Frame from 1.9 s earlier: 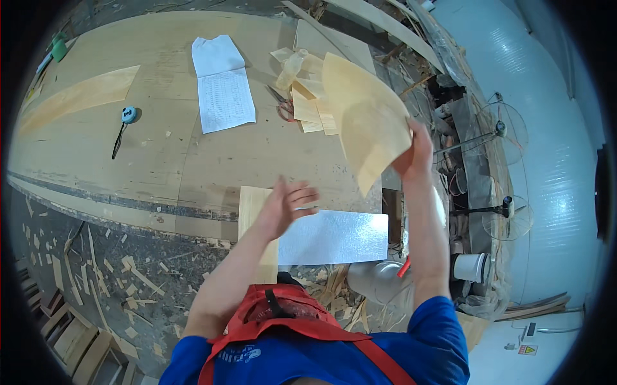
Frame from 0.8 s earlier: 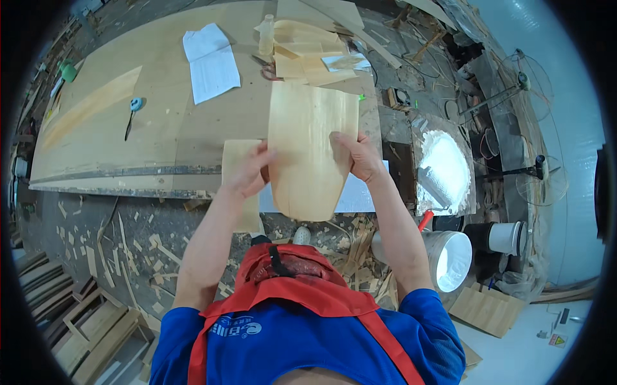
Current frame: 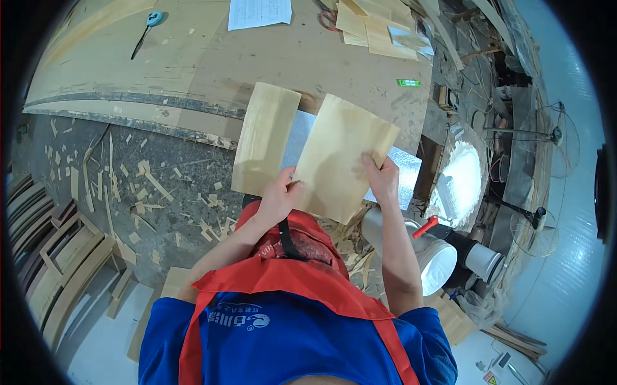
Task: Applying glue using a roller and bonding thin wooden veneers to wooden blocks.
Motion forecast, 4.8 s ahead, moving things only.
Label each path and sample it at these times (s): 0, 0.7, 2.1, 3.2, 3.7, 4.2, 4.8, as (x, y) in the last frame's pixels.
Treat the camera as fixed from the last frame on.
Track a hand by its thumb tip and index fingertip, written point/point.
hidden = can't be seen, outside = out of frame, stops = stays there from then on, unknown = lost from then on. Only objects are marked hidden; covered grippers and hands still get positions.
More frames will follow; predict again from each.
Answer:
long pale wood veneer sheet: (342, 159) (326, 153) (328, 153) (322, 151) stops
left hand: (303, 183)/(301, 177) (292, 184)/(294, 171) (293, 183)/(294, 170) (280, 195)/(285, 189) stops
right hand: (364, 156)/(364, 155) (346, 146)/(350, 146) (349, 145)/(358, 137) (296, 165)/(300, 140) (291, 168)/(300, 140) (289, 169)/(299, 139) (295, 164)/(300, 140)

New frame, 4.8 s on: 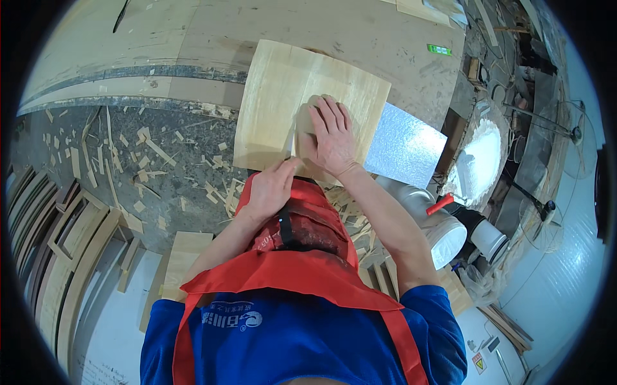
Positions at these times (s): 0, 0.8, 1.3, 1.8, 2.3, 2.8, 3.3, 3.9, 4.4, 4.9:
left hand: (289, 169)/(295, 160) (292, 171)/(294, 162) (291, 170)/(293, 161) (294, 173)/(295, 164) (291, 171)/(294, 162) (288, 177)/(289, 171) (269, 178)/(268, 176) (264, 179)/(264, 179) (274, 173)/(275, 177) (258, 168)/(263, 172)
right hand: (306, 134)/(313, 106) (311, 123)/(312, 97) (312, 123)/(314, 97) (313, 104)/(313, 79) (311, 130)/(301, 109) (305, 163)/(291, 142) (306, 149)/(299, 122) (309, 119)/(308, 91) (316, 166)/(316, 142) (293, 152)/(288, 135)

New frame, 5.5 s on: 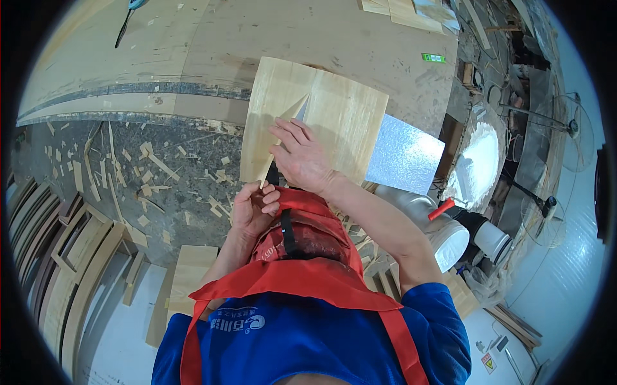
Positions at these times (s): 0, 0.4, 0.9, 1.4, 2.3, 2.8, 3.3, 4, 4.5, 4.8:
left hand: (258, 182)/(262, 185) (260, 182)/(264, 185) (273, 184)/(273, 188) (278, 187)/(279, 192) (328, 149)/(329, 113) (360, 152)/(365, 121) (354, 172)/(362, 143) (339, 203)/(348, 180) (343, 191)/(346, 180) (326, 177)/(327, 166)
right hand: (280, 159)/(277, 149) (284, 164)/(279, 149) (314, 118)/(308, 94) (310, 170)/(293, 155) (335, 215)/(333, 209) (354, 223)/(352, 219) (356, 222)/(354, 218) (362, 215)/(360, 210) (407, 91)/(409, 85) (416, 33)/(416, 28)

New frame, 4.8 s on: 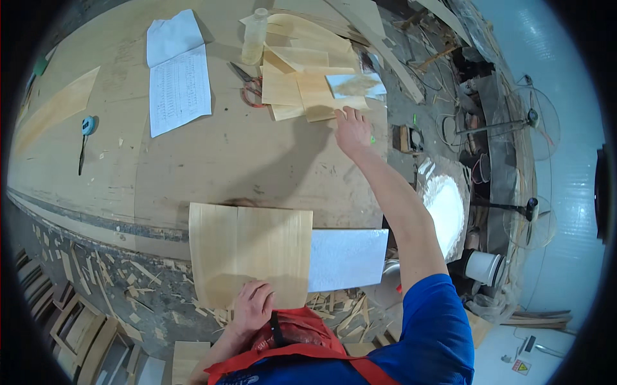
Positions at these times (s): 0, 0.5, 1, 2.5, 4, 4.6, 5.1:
short pale wood veneer sheet: (326, 96) (329, 88) (366, 198) (340, 254) stops
left hand: (272, 296)/(270, 288) (271, 284)/(269, 275) (335, 236)/(340, 222) (315, 287)/(313, 278) (318, 296)/(316, 289) stops
right hand: (338, 123)/(338, 116) (343, 103)/(344, 103) (409, 190)/(399, 186) (365, 257)/(367, 253) (325, 278)/(314, 269) stops

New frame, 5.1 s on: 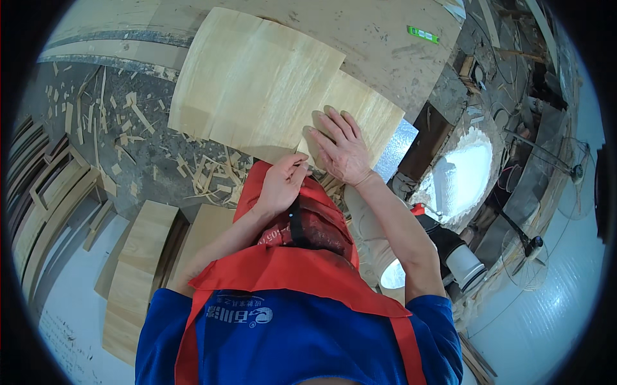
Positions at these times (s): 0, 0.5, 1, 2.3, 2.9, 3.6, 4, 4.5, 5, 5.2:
left hand: (305, 165)/(306, 159) (305, 172)/(303, 154) (309, 184)/(312, 155) (285, 159)/(289, 141) (273, 147)/(271, 140) (261, 142)/(258, 137) (275, 153)/(274, 147) (286, 163)/(283, 152) (327, 145)/(335, 108) (329, 146)/(339, 110)
right hand: (322, 148)/(312, 128) (322, 147)/(314, 127) (332, 106)/(333, 81) (318, 189)/(316, 168) (323, 173)/(327, 151) (317, 145)/(324, 116) (315, 117)/(320, 86) (306, 168)/(298, 142) (317, 197)/(312, 189) (335, 204)/(330, 198)

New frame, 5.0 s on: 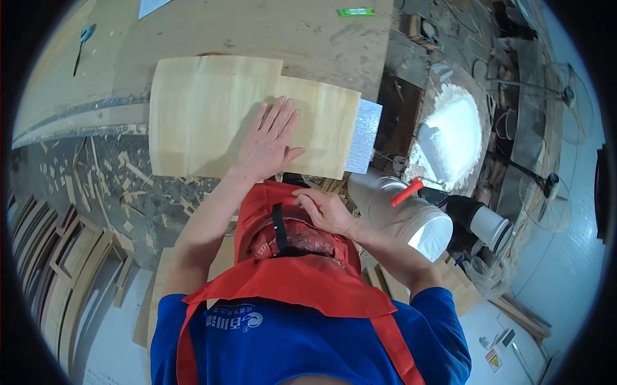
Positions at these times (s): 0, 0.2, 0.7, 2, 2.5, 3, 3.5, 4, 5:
left hand: (297, 149)/(293, 112) (301, 150)/(298, 113) (348, 130)/(350, 97) (324, 201)/(336, 175) (322, 184)/(336, 164) (328, 179)/(337, 158) (340, 130)/(345, 110) (330, 175)/(336, 159) (305, 198)/(287, 204)
right hand: (303, 201)/(297, 194) (324, 203)/(319, 198) (346, 211)/(339, 211) (340, 205)/(336, 206) (338, 178)/(328, 173) (341, 188)/(331, 186) (346, 193)/(336, 194) (347, 192)/(337, 193) (358, 187)/(351, 203)

